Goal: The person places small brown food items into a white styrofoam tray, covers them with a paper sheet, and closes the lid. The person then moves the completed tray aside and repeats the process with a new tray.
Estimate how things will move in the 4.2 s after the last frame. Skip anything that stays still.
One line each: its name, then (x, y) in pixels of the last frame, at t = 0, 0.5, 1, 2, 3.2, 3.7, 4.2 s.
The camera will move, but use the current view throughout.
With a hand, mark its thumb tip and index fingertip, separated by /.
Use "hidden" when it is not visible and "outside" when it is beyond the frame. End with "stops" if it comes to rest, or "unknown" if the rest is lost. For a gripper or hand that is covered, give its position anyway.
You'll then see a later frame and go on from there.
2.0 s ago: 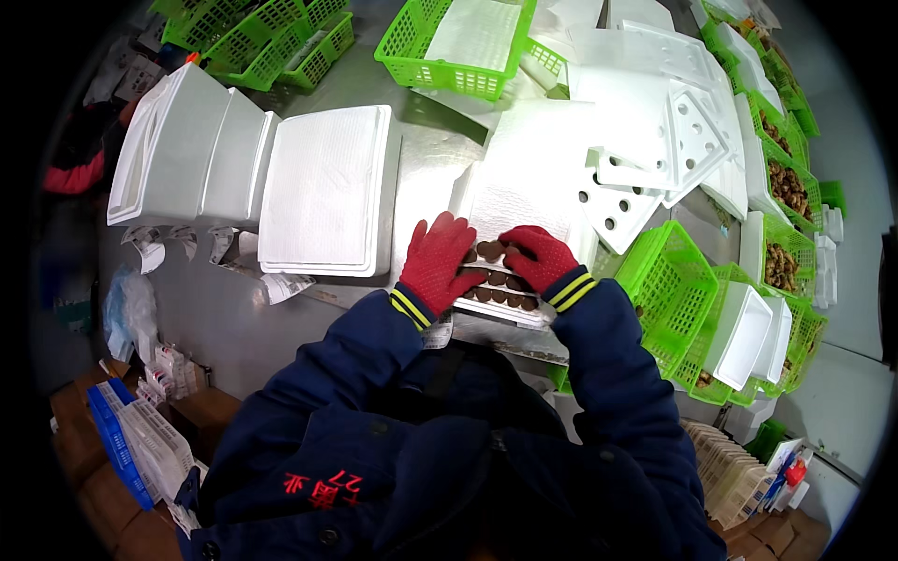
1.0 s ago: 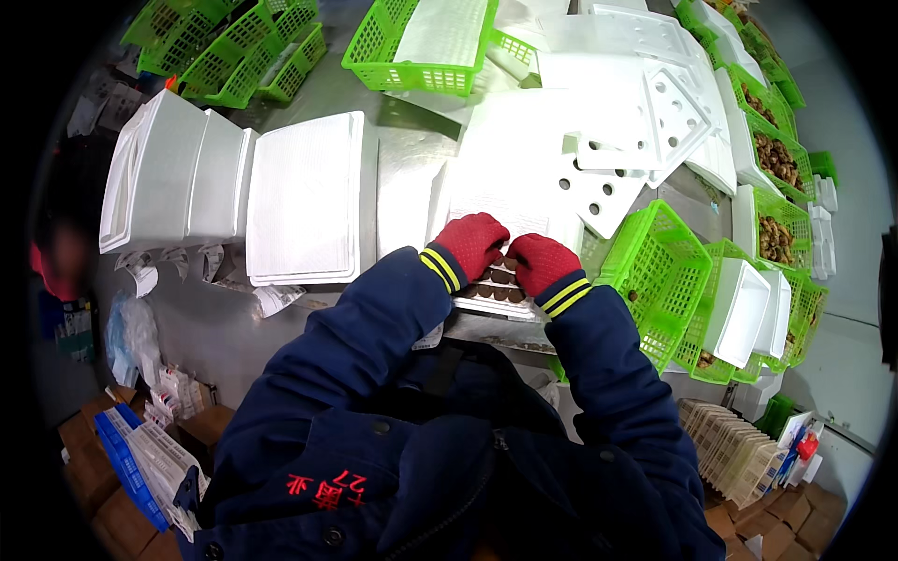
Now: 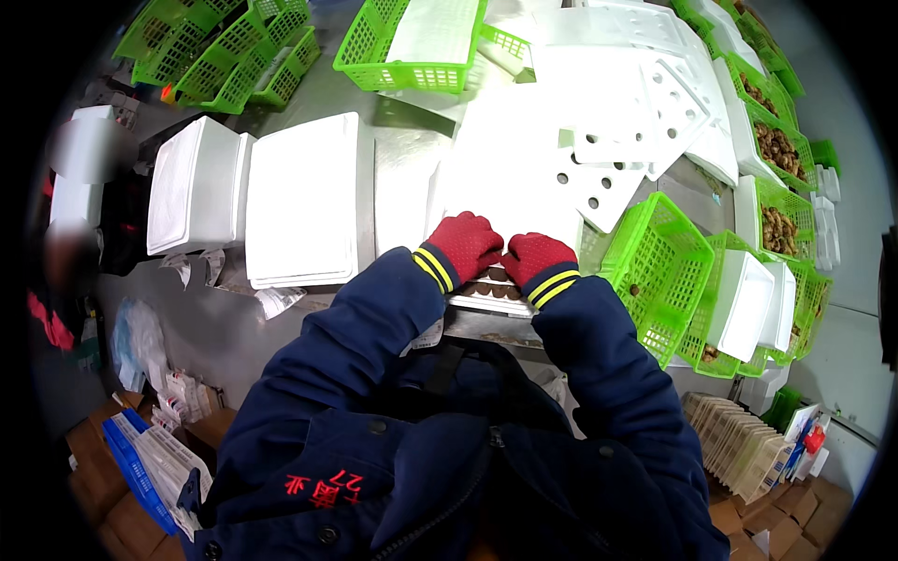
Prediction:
small brown mushroom: hidden hidden hidden (499, 246) (519, 257) stops
left hand: (497, 258)/(496, 245) (459, 243)/(470, 226) (460, 250)/(468, 238) (449, 241)/(469, 222) (484, 267)/(505, 247) (494, 227)/(505, 231) (511, 255)/(522, 255)
right hand: (504, 258)/(514, 256) (488, 249)/(483, 233) (476, 250)/(478, 245) (498, 239)/(491, 222) (533, 245)/(530, 219) (508, 256)/(504, 217) (586, 263)/(589, 237)

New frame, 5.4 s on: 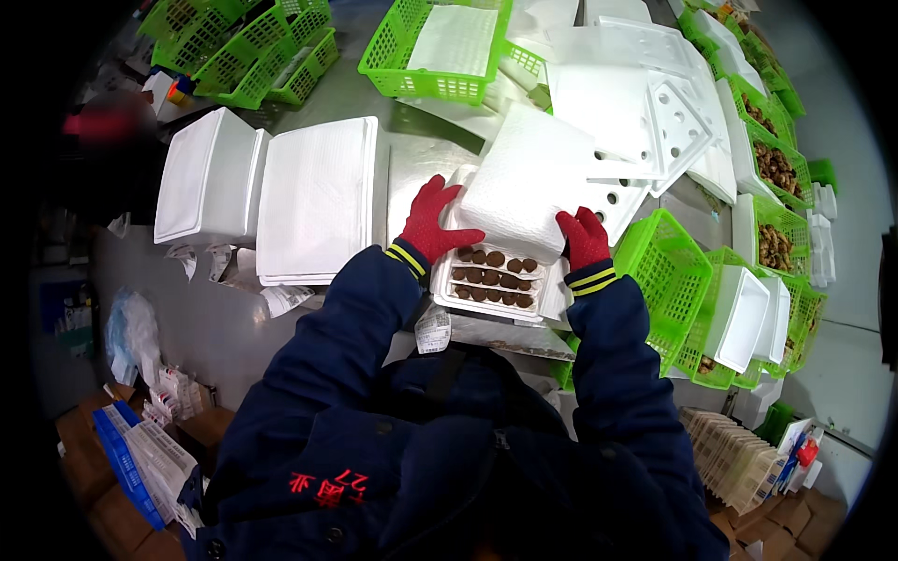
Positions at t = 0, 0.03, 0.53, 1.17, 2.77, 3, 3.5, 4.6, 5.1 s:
handful of small brown mushrooms: hidden hidden hidden hidden hidden hidden hidden (481, 236) (504, 247)
left hand: (473, 234)/(455, 188) (473, 237)/(457, 194) (463, 234)/(463, 229) (499, 247)/(501, 231) (466, 265)/(475, 238) (464, 262)/(473, 237) (465, 262)/(470, 238) (455, 236)/(461, 212) (494, 252)/(500, 240)
right hand: (557, 212)/(558, 211) (556, 214)/(556, 212) (533, 267)/(541, 238) (530, 256)/(543, 248) (613, 297)/(630, 274) (600, 318)/(625, 278) (592, 302)/(602, 285) (507, 241)/(489, 227) (575, 261)/(569, 241)

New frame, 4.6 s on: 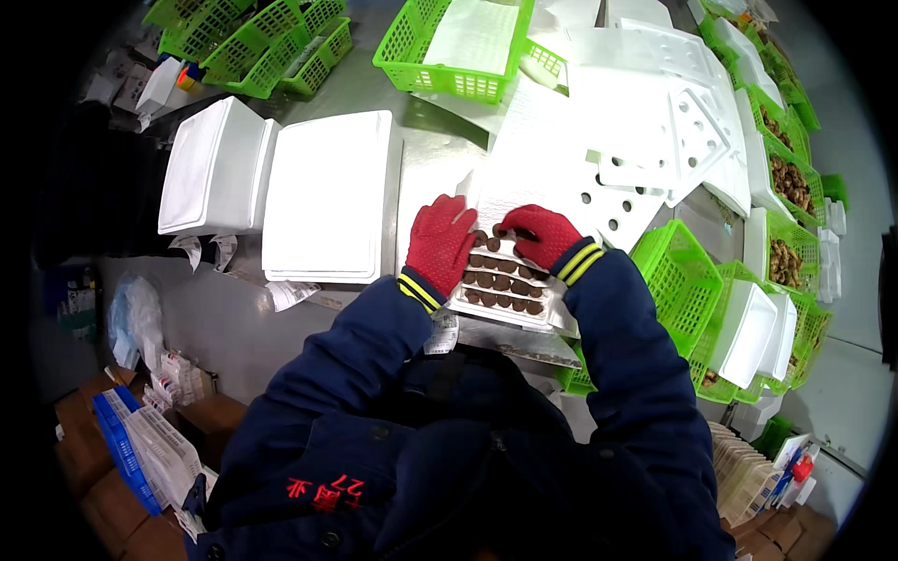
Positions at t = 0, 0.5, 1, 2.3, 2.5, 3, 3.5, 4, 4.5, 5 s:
handful of small brown mushrooms: (494, 238) (512, 251) stops
left hand: (468, 238)/(475, 214) (507, 256)/(513, 245) (516, 261)/(534, 245) (526, 270)/(539, 251) (524, 267)/(536, 248) (494, 216)/(475, 169) (491, 225)/(464, 195) (505, 240)/(514, 220) (519, 260)/(522, 243) (486, 244)/(491, 221)
right hand: (520, 246)/(502, 230) (588, 271)/(583, 250) (607, 347)/(618, 332) (551, 265)/(558, 263) (551, 259)/(560, 251) (567, 205)/(570, 203) (550, 245)/(559, 235) (552, 247)/(564, 238) (528, 212)/(517, 194) (659, 335)/(665, 311)

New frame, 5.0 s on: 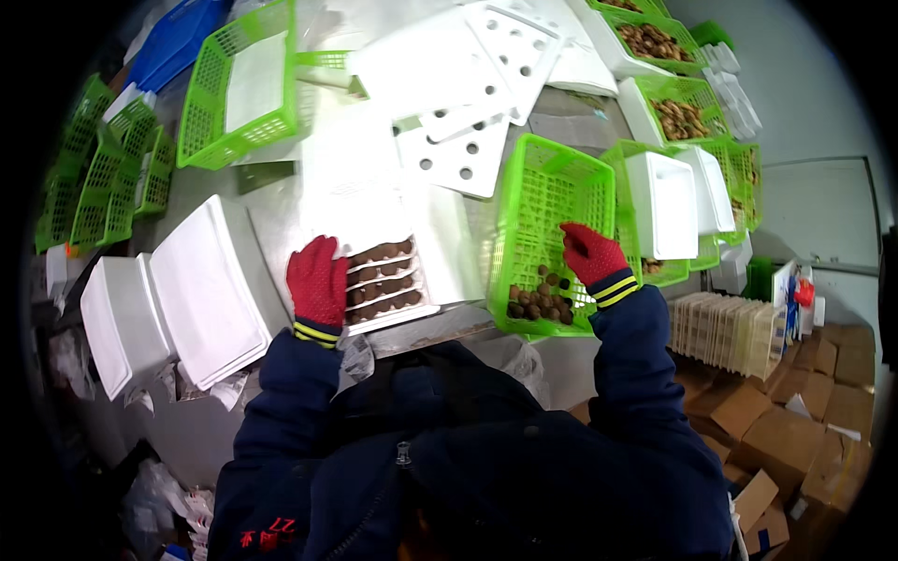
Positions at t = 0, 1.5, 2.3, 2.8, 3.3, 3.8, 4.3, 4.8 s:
handful of small brown mushrooms: hidden (322, 246) (351, 241) stops
small brown mushroom: hidden hidden hidden hidden (288, 238) (325, 235) (358, 233) (365, 234)
left hand: (343, 263)/(335, 241) (315, 256)/(313, 227) (351, 246)/(356, 213) (334, 243)/(333, 228) (332, 232)/(323, 214) (392, 220)/(398, 202) (380, 220)/(388, 195) (392, 224)/(406, 204)
right hand: (563, 255)/(558, 229) (358, 247)/(320, 238) (388, 229)/(367, 212) (399, 225)/(387, 216) (394, 220)/(387, 210) (405, 224)/(407, 213) (398, 234)/(403, 224) (419, 205)/(421, 198)

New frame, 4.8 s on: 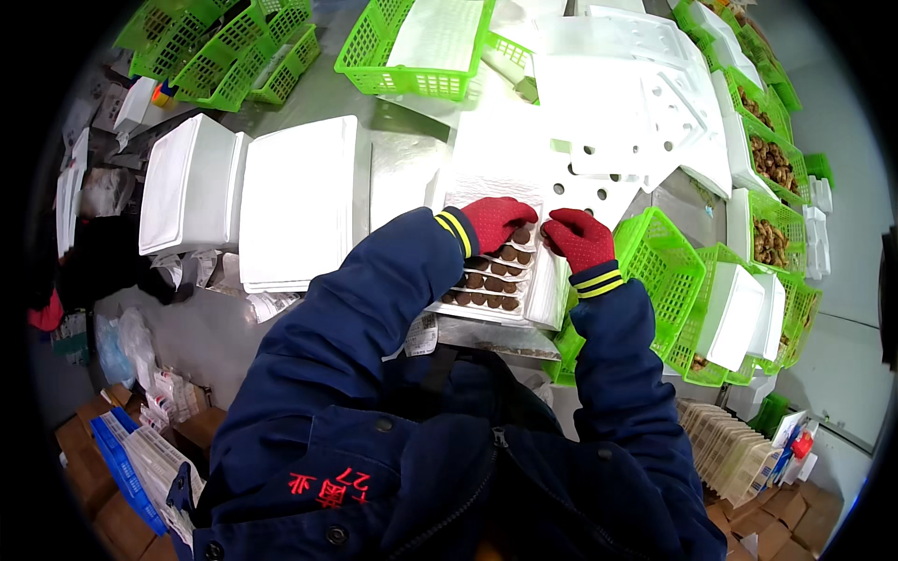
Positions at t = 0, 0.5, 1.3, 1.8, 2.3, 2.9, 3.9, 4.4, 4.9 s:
left hand: (514, 228)/(533, 217) (452, 215)/(458, 188) (449, 224)/(457, 212) (448, 228)/(456, 217) (452, 225)/(455, 218) (523, 286)/(534, 264) (502, 231)/(502, 223) (459, 182)/(459, 159) (466, 211)/(449, 171)
right hand: (549, 224)/(550, 218) (539, 225)/(527, 213) (544, 249)/(544, 231) (524, 294)/(521, 276) (519, 293)/(518, 285) (574, 267)/(569, 254) (513, 232)/(516, 220) (537, 201)/(549, 187) (543, 202)/(548, 200)

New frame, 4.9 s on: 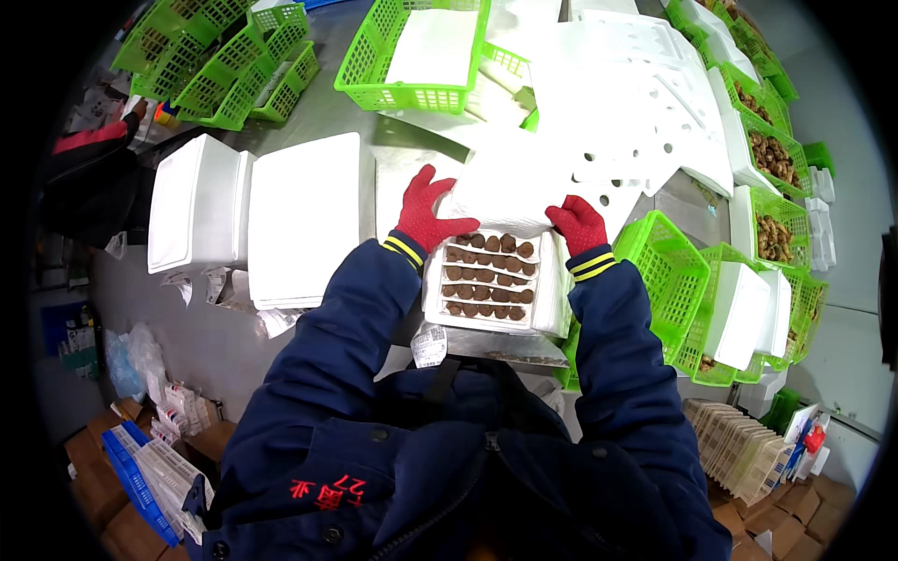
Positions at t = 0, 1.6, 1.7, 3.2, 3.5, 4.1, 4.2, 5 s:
handful of small brown mushrooms: hidden hidden hidden (621, 325) (562, 234) (491, 219) stops
left hand: (470, 222)/(451, 184) (469, 242)/(464, 215) (470, 241)/(465, 214) (514, 287)/(518, 269) (456, 242)/(450, 227) (460, 226)/(458, 202) (456, 222)/(456, 199) (499, 236)/(507, 215)
right hand: (545, 211)/(551, 209) (634, 331)/(642, 316) (626, 343)/(638, 326) (609, 323)/(615, 311) (543, 248)/(546, 228) (518, 224)/(505, 213) (520, 225)/(507, 214) (615, 353)/(620, 336)

